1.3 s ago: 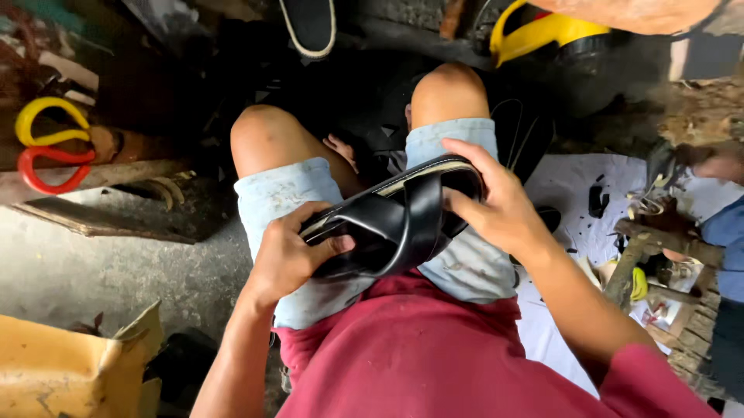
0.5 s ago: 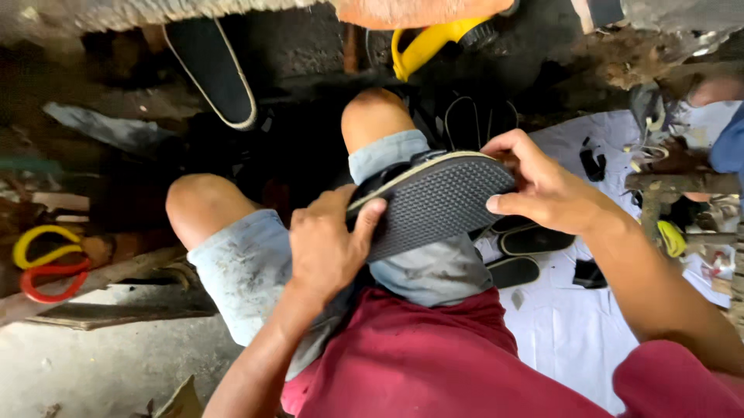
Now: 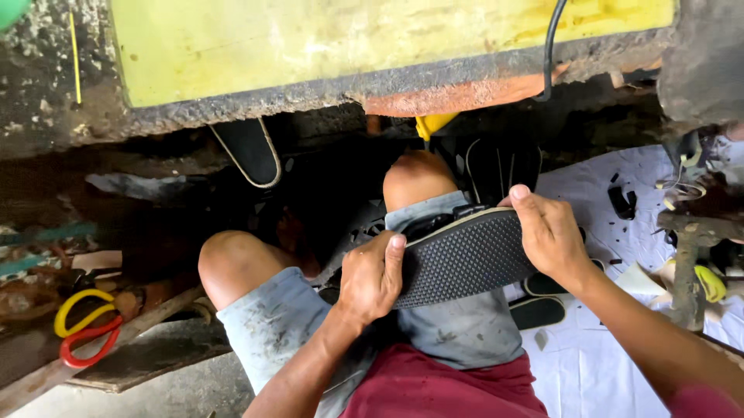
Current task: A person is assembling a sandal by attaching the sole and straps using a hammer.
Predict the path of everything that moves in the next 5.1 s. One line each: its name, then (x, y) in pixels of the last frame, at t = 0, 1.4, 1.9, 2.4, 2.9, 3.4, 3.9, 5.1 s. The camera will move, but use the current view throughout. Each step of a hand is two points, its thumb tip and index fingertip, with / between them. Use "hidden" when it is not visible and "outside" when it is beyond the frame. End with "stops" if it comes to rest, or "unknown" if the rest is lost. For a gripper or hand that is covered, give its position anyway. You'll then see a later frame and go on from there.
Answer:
black cross-strap sandal: (453, 258) (268, 237) (258, 232) (341, 310) (374, 304) (377, 297) (382, 290) (385, 296)
wooden-handled cobbler's hammer: (372, 123) hidden (329, 147) outside (419, 400) (394, 339) (410, 322) (404, 312)
left hand: (397, 238)/(399, 261) (223, 255)/(253, 220) (216, 255)/(242, 222) (300, 315)/(336, 290) (326, 287)/(377, 281) (337, 269)/(386, 270) (339, 266)/(382, 270) (350, 287)/(386, 289)
right hand: (523, 182)/(496, 207) (362, 86)/(388, 70) (336, 162)/(341, 157) (488, 402)/(477, 354) (386, 370)/(409, 363) (368, 336)/(401, 337) (382, 330)/(416, 335) (373, 311)/(406, 319)

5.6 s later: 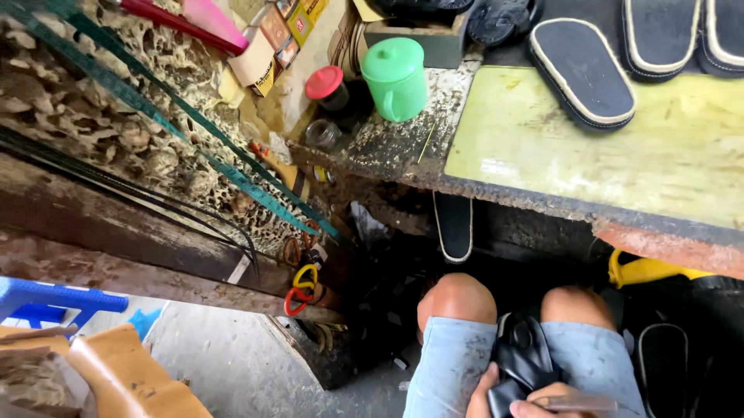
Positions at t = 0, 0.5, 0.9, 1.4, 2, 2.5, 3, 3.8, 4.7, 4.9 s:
black cross-strap sandal: (523, 397) (522, 396) (521, 394) (519, 384) (521, 383) (518, 385) outside (525, 401) stops
wooden-handled cobbler's hammer: (574, 393) (575, 378) (568, 390) outside outside outside outside (590, 348) (588, 366) (584, 358)

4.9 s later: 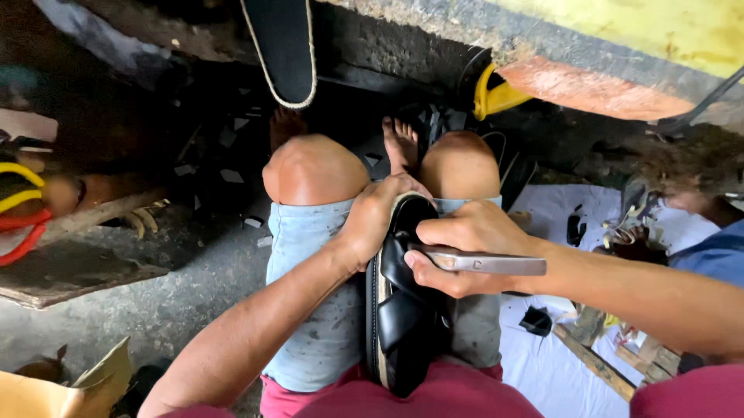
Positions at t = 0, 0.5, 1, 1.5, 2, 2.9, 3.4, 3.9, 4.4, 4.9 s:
black cross-strap sandal: (407, 296) (406, 299) (399, 292) (396, 301) (400, 305) (399, 295) (393, 280) (395, 276) stops
wooden-handled cobbler's hammer: (477, 262) (483, 273) (468, 279) (493, 337) (491, 299) (479, 364) (455, 316) (457, 322) (442, 355) (442, 386)
left hand: (413, 180)/(432, 193) (422, 179)/(443, 189) (419, 183)/(442, 188) (378, 200)/(394, 173) (388, 206)/(410, 197) (368, 237)/(411, 246) (371, 209)/(404, 227) (369, 208)/(404, 219) (362, 252)/(407, 271) (358, 262)/(409, 280)
right hand: (411, 266)/(446, 259) (418, 262)/(453, 262) (407, 280)/(441, 274) (436, 329)/(466, 326) (419, 304)/(465, 301) (424, 351)/(453, 348) (396, 296)/(429, 301) (402, 307)/(430, 312) (391, 345)/(417, 343) (394, 377)/(425, 373)

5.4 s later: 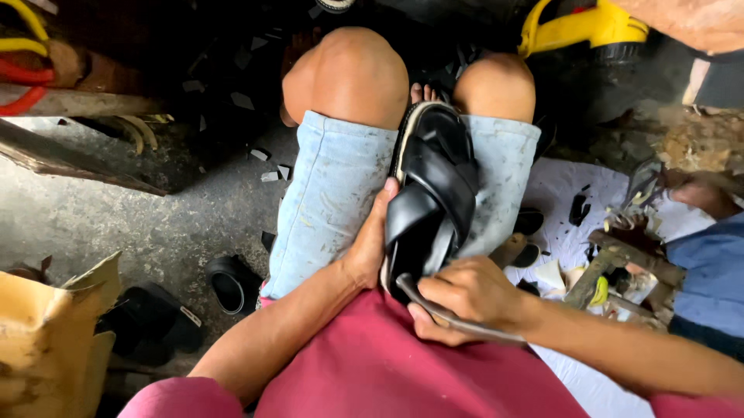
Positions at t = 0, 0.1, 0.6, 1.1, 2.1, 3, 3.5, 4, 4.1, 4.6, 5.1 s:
black cross-strap sandal: (429, 200) (428, 190) (471, 322) (433, 209) (444, 199) (434, 197) (436, 203) (440, 201) (440, 202) (435, 196) (441, 186)
wooden-handled cobbler's hammer: (463, 318) (464, 307) (588, 408) (545, 207) (532, 183) (511, 216) (516, 221) (521, 256) (518, 239) (491, 251) (483, 253)
left hand: (390, 177)/(436, 209) (389, 168)/(429, 195) (460, 384)/(454, 259) (429, 80)/(463, 97) (457, 78)/(485, 91) (436, 82)/(447, 117) (438, 81)/(445, 111) (477, 153)/(452, 138) (475, 147)/(453, 135) (422, 103)/(422, 126) (441, 95)/(437, 108)
right hand: (412, 304)/(445, 301) (411, 297)/(444, 295) (499, 397)/(544, 382) (501, 174)/(528, 197) (475, 169)/(510, 187) (450, 205)/(484, 208) (449, 215)/(497, 205) (463, 248)/(502, 261) (462, 231)/(494, 247) (435, 230)/(468, 236) (428, 247)/(465, 249)

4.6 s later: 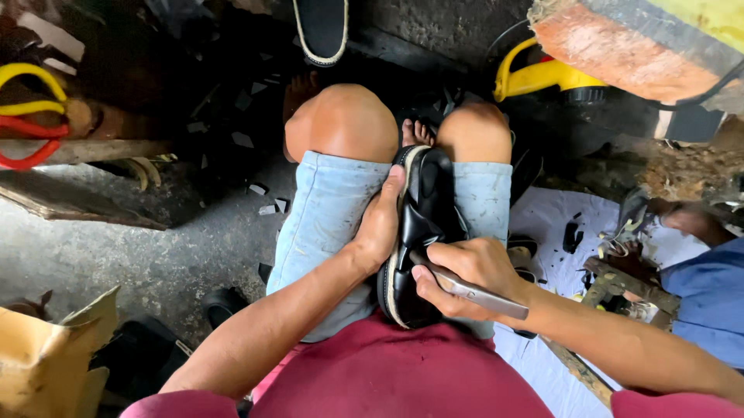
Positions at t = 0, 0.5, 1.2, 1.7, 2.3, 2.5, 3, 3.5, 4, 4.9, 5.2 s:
black cross-strap sandal: (420, 236) (424, 228) (424, 233) (440, 214) (424, 194) (417, 192) (425, 198) (422, 198) (415, 197) (463, 274) (418, 305)
wooden-handled cobbler's hammer: (471, 290) (462, 292) (616, 334) (591, 289) (558, 269) (536, 249) (423, 228) (466, 226) (531, 243) (565, 291) (559, 305)
left hand: (404, 154)/(409, 171) (419, 150)/(420, 156) (363, 260)/(309, 187) (410, 228)/(397, 138) (359, 238)/(337, 156) (358, 236)/(317, 140) (366, 240)/(326, 148) (363, 238)/(338, 155) (360, 238)/(326, 163) (484, 306)/(482, 264) (492, 236)/(435, 197)
right hand: (419, 269)/(449, 275) (411, 286)/(446, 288) (631, 318)/(611, 342) (530, 286)/(524, 286) (565, 281)/(549, 287) (506, 263)/(504, 257) (421, 265)/(435, 250) (455, 263)/(467, 258) (513, 255)/(531, 234) (535, 294)/(530, 275) (526, 289)/(530, 285)

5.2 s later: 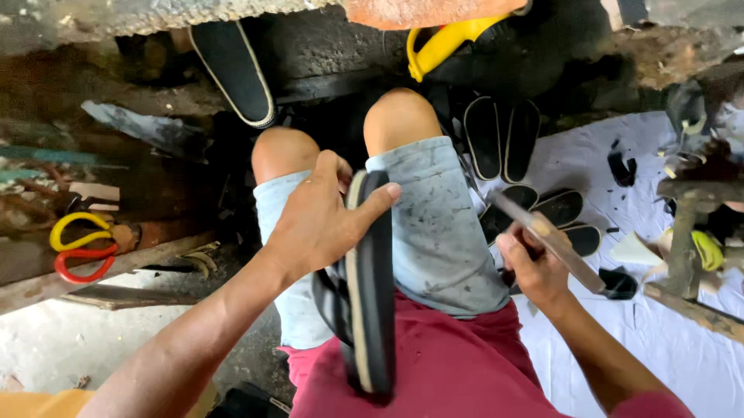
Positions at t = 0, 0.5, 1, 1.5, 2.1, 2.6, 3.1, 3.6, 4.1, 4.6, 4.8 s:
black cross-strap sandal: (363, 282) (374, 290) (366, 272) (366, 279) (362, 256) (360, 261) (363, 285) (352, 258) (362, 262) (346, 229) (348, 237)
wooden-handled cobbler's hammer: (537, 238) (459, 253) (443, 232) (473, 284) (473, 310) (485, 298) (471, 290) (452, 253) (457, 233) (435, 215) (452, 241)
left hand: (395, 197)/(349, 187) (361, 172)/(391, 163) (334, 172)/(377, 176) (327, 206)/(379, 188) (341, 323)/(390, 259) (380, 400)/(404, 345) (328, 190)/(322, 162) (277, 180)/(360, 167) (294, 194)/(379, 168) (297, 178)/(362, 141) (296, 177)/(364, 158)
right hand: (496, 235)/(502, 230) (412, 255)/(443, 258) (398, 236)/(429, 240) (426, 285)/(466, 282) (417, 323)/(456, 315) (440, 291)/(471, 298) (425, 288)/(462, 290) (406, 255)/(443, 253) (413, 234)/(445, 242) (391, 217)/(423, 224) (409, 244)/(447, 240)

